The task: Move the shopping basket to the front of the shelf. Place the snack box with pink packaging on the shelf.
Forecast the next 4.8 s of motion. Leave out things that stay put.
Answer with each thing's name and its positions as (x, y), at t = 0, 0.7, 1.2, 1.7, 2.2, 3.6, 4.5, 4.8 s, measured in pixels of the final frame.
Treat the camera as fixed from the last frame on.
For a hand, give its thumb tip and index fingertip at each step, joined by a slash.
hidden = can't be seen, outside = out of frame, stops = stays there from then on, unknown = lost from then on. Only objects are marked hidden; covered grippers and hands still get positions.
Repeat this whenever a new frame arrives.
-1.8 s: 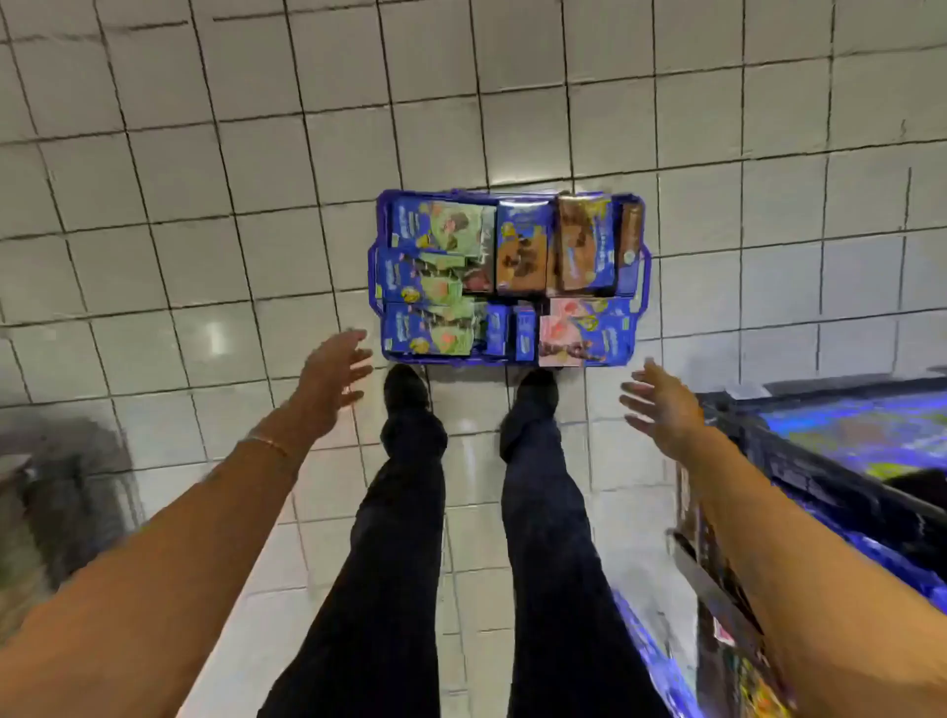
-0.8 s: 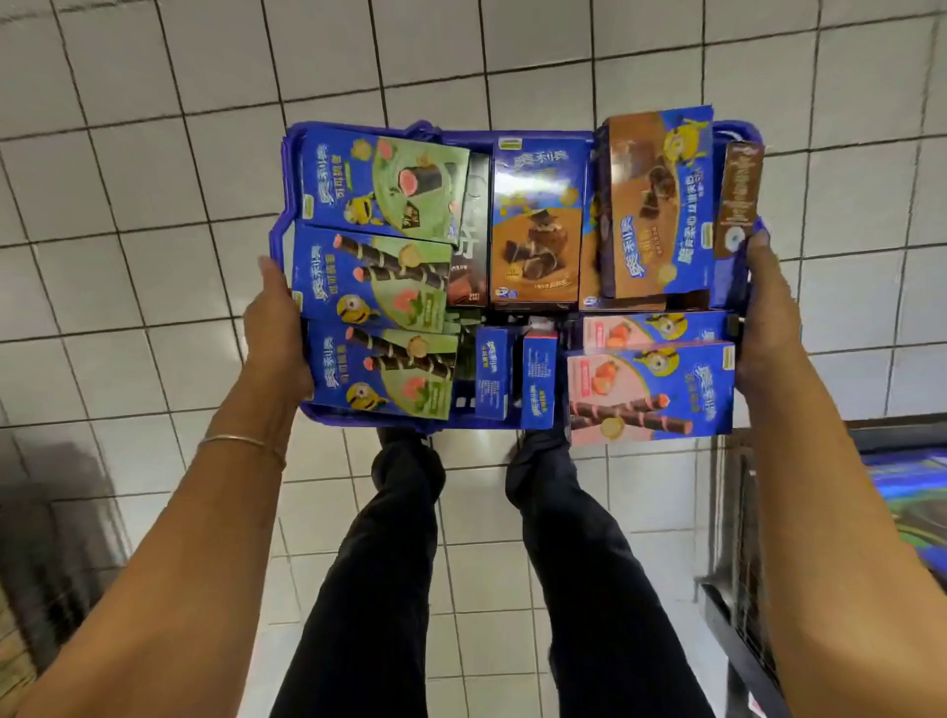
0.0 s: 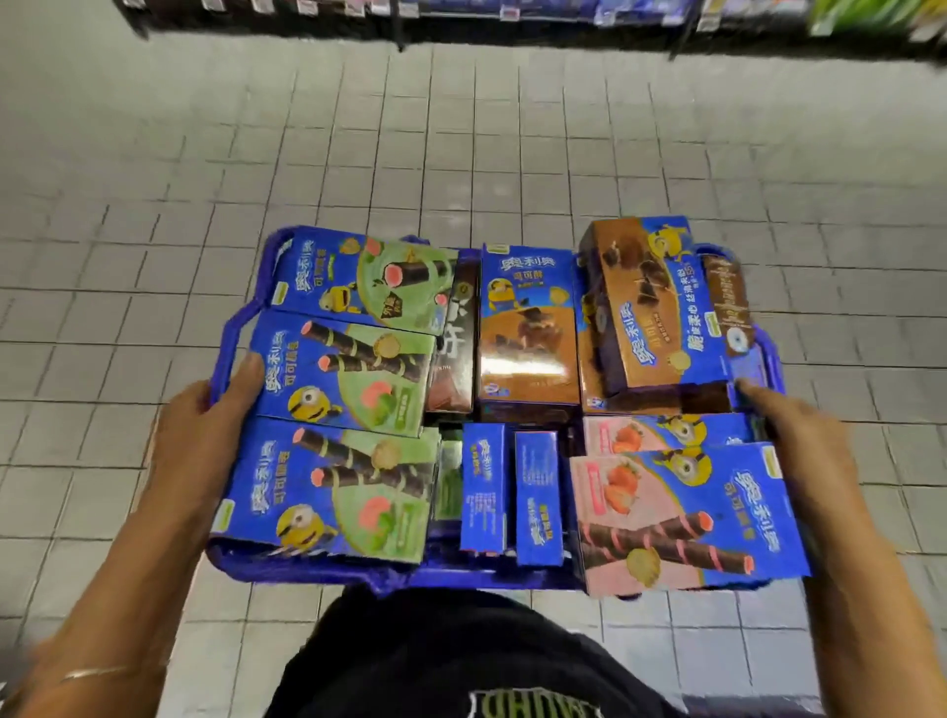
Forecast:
blue shopping basket: (500, 415) (537, 43) outside outside outside (525, 45) stops
pink strawberry wafer roll box: (687, 518) (645, 81) outside outside outside (558, 19) (567, 24) (568, 28)
left hand: (257, 352)/(262, 393) outside/(372, 19) outside outside outside (502, 21)/(489, 23) (560, 38)/(554, 16) (560, 43)/(548, 24)
right hand: (748, 384)/(744, 408) (695, 4)/(696, 28) outside outside outside (560, 1)/outside (574, 29)/(586, 33) (575, 29)/(580, 36)

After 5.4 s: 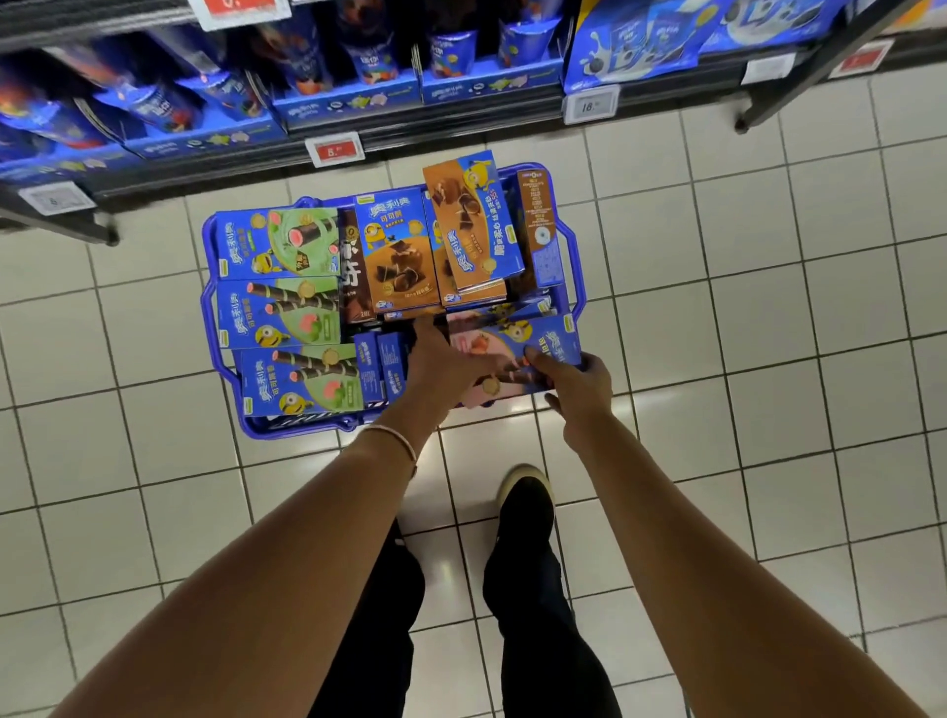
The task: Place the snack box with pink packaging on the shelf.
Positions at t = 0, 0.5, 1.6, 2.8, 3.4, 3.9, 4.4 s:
pink snack box with single roll picture: hidden hidden hidden (409, 365) (446, 316) (366, 364) (284, 352)
pink strawberry wafer roll box: (515, 358) (506, 344) (490, 339) (289, 395) (294, 388) (344, 393) hidden
left hand: (507, 360)/(450, 326) (489, 343)/(469, 332) (473, 353)/(446, 325) (292, 407)/(316, 367) (303, 400)/(314, 363) (330, 403)/(359, 355) (257, 405)/(322, 349)
right hand: (532, 351)/(553, 352) (520, 334)/(538, 337) (518, 334)/(522, 323) (412, 393)/(410, 337) (417, 336)/(441, 267) (370, 382)/(371, 316) (404, 405)/(397, 361)

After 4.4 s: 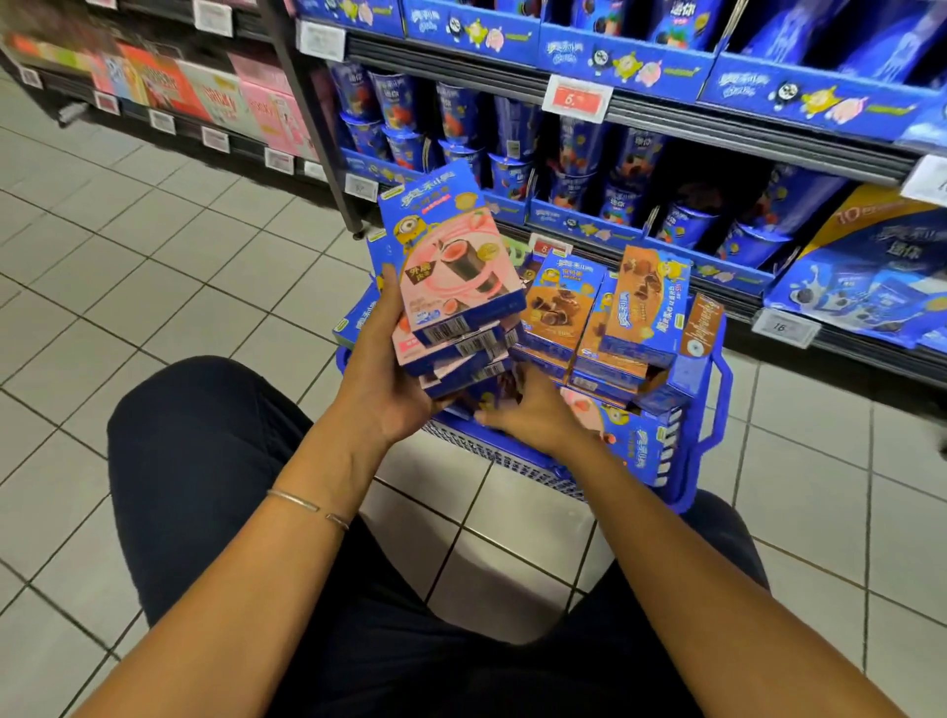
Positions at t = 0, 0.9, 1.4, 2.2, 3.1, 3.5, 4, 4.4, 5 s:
pink strawberry wafer roll box: (496, 394) (576, 156) hidden hidden hidden hidden hidden hidden hidden
pink snack box with single roll picture: (451, 252) (406, 74) hidden hidden hidden hidden hidden hidden hidden
left hand: (402, 265)/(471, 286) (322, 86)/(410, 145) unknown
right hand: (477, 419)/(497, 384) (562, 96)/(544, 168) unknown

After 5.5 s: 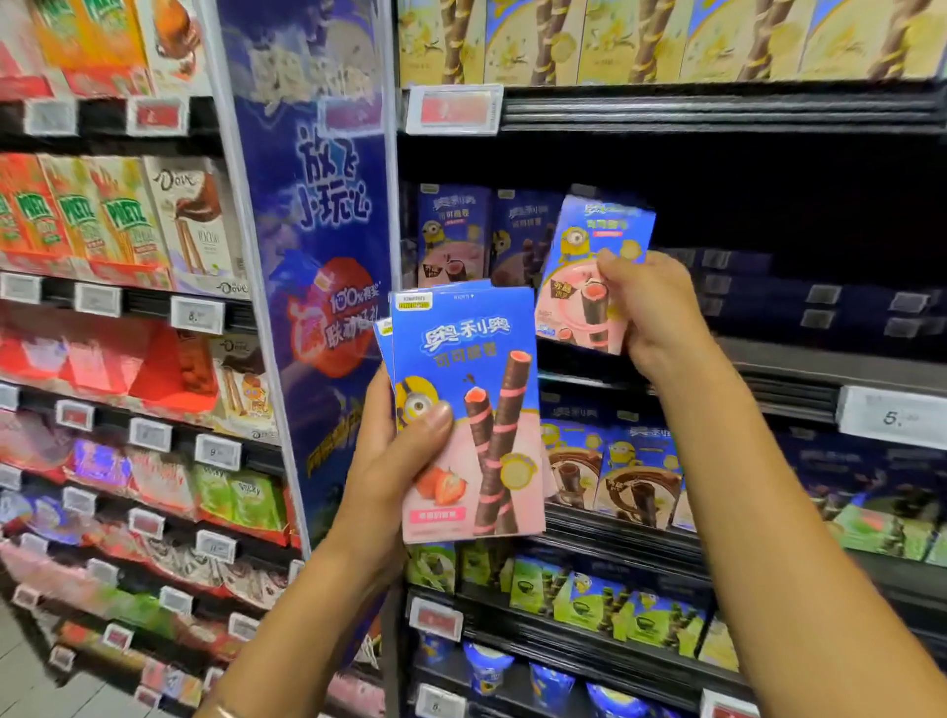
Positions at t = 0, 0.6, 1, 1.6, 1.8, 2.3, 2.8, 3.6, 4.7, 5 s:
pink snack box with single roll picture: (593, 275) (528, 248) stops
pink strawberry wafer roll box: (468, 415) (469, 357) (476, 359) (531, 361) (591, 368) (702, 294) (604, 256) hidden (605, 241) (605, 241)
pink strawberry wafer roll box: hidden hidden hidden hidden (502, 353) (508, 347) (498, 289) (564, 290) (704, 267) (682, 258)
left hand: (459, 410)/(439, 363) (455, 343)/(437, 313) (456, 346)/(448, 315) (503, 326)/(509, 318) (517, 330)/(521, 328) (522, 307)/(502, 318) (490, 256)/(485, 258) (559, 249)/(535, 251) (505, 220)/(516, 243) (514, 221)/(521, 237)
right hand: (598, 260)/(597, 259) (540, 266)/(548, 269) (537, 269)/(546, 275) (505, 390)/(538, 319) (569, 392)/(589, 351) (708, 310)/(704, 310) (631, 281)/(628, 279) (630, 229)/(604, 245) (719, 275)/(719, 279) (698, 255)/(733, 244)

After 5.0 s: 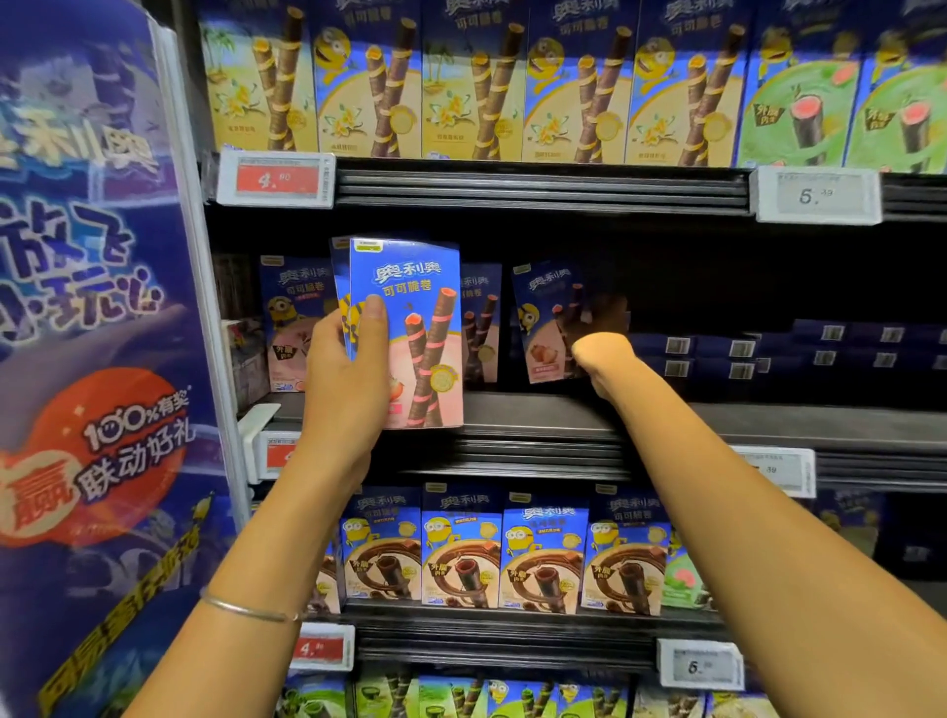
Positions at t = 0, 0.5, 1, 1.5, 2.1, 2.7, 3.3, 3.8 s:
pink strawberry wafer roll box: (405, 335) (427, 344) (491, 339) (658, 332) (605, 325) stops
pink strawberry wafer roll box: hidden (392, 337) (448, 329) (488, 326) (484, 321) (522, 321) (494, 329) (469, 326)
left hand: (367, 300)/(381, 314) (388, 304)/(410, 317) (451, 300)/(443, 306) (465, 348)/(460, 320) (460, 336)/(462, 317) (501, 342)/(490, 331) (424, 338)/(395, 266) (414, 320)/(408, 237)
right hand: (567, 318)/(596, 305) (558, 327)/(571, 316) (535, 299)/(527, 316) (664, 339)/(672, 326) (619, 338)/(633, 329) (536, 297)/(548, 303) (517, 330)/(525, 328) (500, 342)/(507, 336)

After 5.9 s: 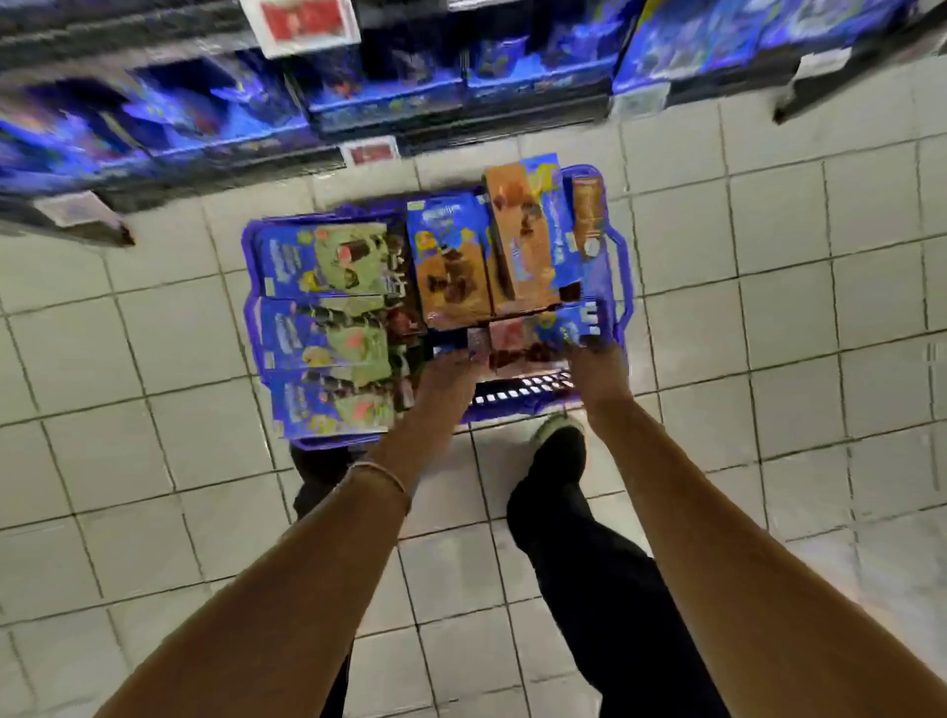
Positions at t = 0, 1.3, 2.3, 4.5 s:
stack of pink wafer roll boxes: (530, 340) (520, 345) (519, 347) (497, 226)
left hand: (480, 364)/(484, 369) (518, 342)/(531, 348) (500, 350)/(500, 339) (413, 212)/(458, 246)
right hand: (561, 342)/(565, 348) (531, 321)/(575, 319) (562, 344)/(565, 347) (510, 235)/(509, 217)

